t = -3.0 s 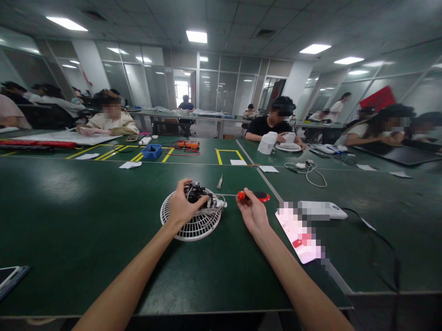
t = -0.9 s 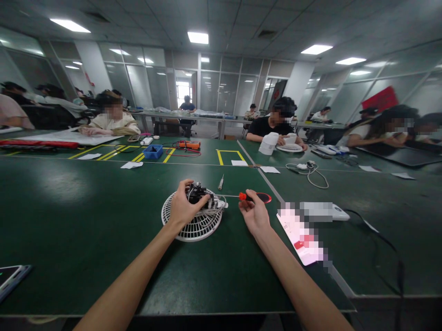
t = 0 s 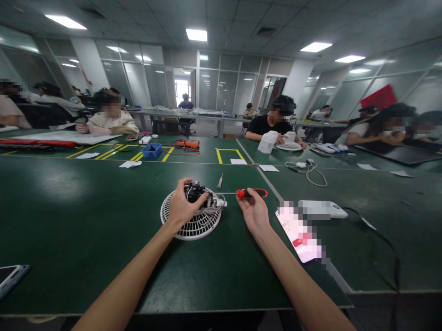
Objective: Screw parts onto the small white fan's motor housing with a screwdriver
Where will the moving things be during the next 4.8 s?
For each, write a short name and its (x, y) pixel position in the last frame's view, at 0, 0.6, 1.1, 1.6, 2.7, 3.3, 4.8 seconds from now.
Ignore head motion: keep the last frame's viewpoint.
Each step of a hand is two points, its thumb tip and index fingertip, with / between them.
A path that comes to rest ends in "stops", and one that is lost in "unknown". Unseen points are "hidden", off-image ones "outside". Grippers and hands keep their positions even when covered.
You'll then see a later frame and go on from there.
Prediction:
white fan grille with black motor: (193, 211) (193, 210) (193, 211) (193, 211) (191, 211) (191, 211) (143, 213)
red and black screwdriver: (246, 193) (247, 192) (246, 193) (246, 192) (246, 193) (246, 195) (236, 198)
left hand: (206, 194)/(192, 180) (205, 193)/(192, 180) (205, 194)/(193, 181) (204, 195)/(193, 181) (206, 194)/(193, 181) (206, 194)/(192, 181) (146, 193)/(138, 178)
right hand: (245, 186)/(252, 191) (244, 186)/(250, 188) (244, 191)/(252, 190) (244, 188)/(251, 190) (246, 194)/(250, 189) (243, 188)/(248, 192) (234, 201)/(234, 190)

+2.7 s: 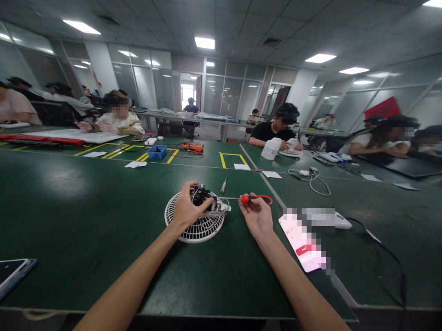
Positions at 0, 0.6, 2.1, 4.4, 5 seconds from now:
white fan grille with black motor: (197, 214) (197, 214) (149, 214) hidden hidden
red and black screwdriver: (250, 199) (251, 200) (240, 203) hidden hidden
left hand: (210, 198)/(198, 184) (210, 198)/(197, 184) (153, 194)/(145, 179) unknown
right hand: (250, 199)/(255, 195) (248, 194)/(252, 197) (237, 206)/(237, 195) (243, 205)/(240, 194) (243, 205)/(239, 194)

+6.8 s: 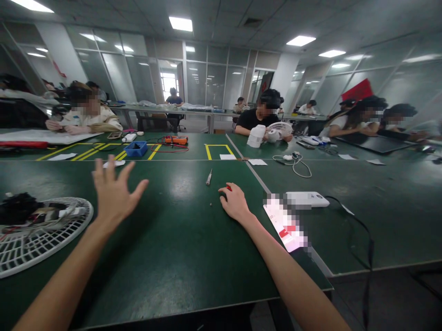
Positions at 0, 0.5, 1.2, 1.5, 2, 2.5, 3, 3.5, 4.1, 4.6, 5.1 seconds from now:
white fan grille with black motor: (37, 230) (74, 218) (109, 206) (144, 201) (180, 200) (179, 201) stops
red and black screwdriver: (229, 188) (229, 188) (229, 188) (229, 188) (229, 188) (229, 188) (229, 188) (229, 188) (229, 188) (229, 188) (218, 194)
right hand: (222, 196)/(218, 192) (197, 210)/(195, 200) (211, 205)/(204, 195) (214, 206)/(207, 197) (213, 204)/(210, 202) (213, 202)/(210, 199) (219, 191)/(216, 192) (206, 199)/(204, 199) (203, 199)/(200, 199) (204, 197)/(202, 191) (221, 193)/(223, 187)

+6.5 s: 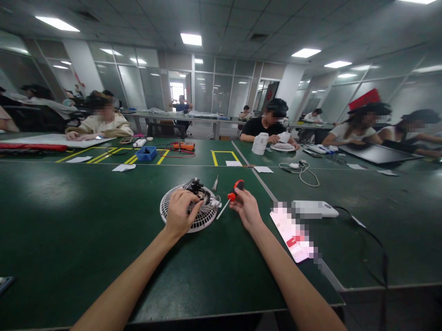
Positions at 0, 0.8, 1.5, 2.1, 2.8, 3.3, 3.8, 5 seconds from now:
left hand: (201, 201)/(198, 202) (202, 202)/(199, 202) (202, 201)/(199, 202) (202, 203)/(199, 203) (204, 204)/(202, 200) (200, 202)/(201, 200) (199, 201)/(200, 199) (197, 194)/(186, 181)
right hand: (233, 188)/(236, 189) (238, 193)/(242, 192) (241, 194)/(242, 192) (240, 194)/(242, 192) (241, 193)/(245, 193) (238, 193)/(244, 194) (237, 193)/(243, 194) (242, 193)/(248, 194)

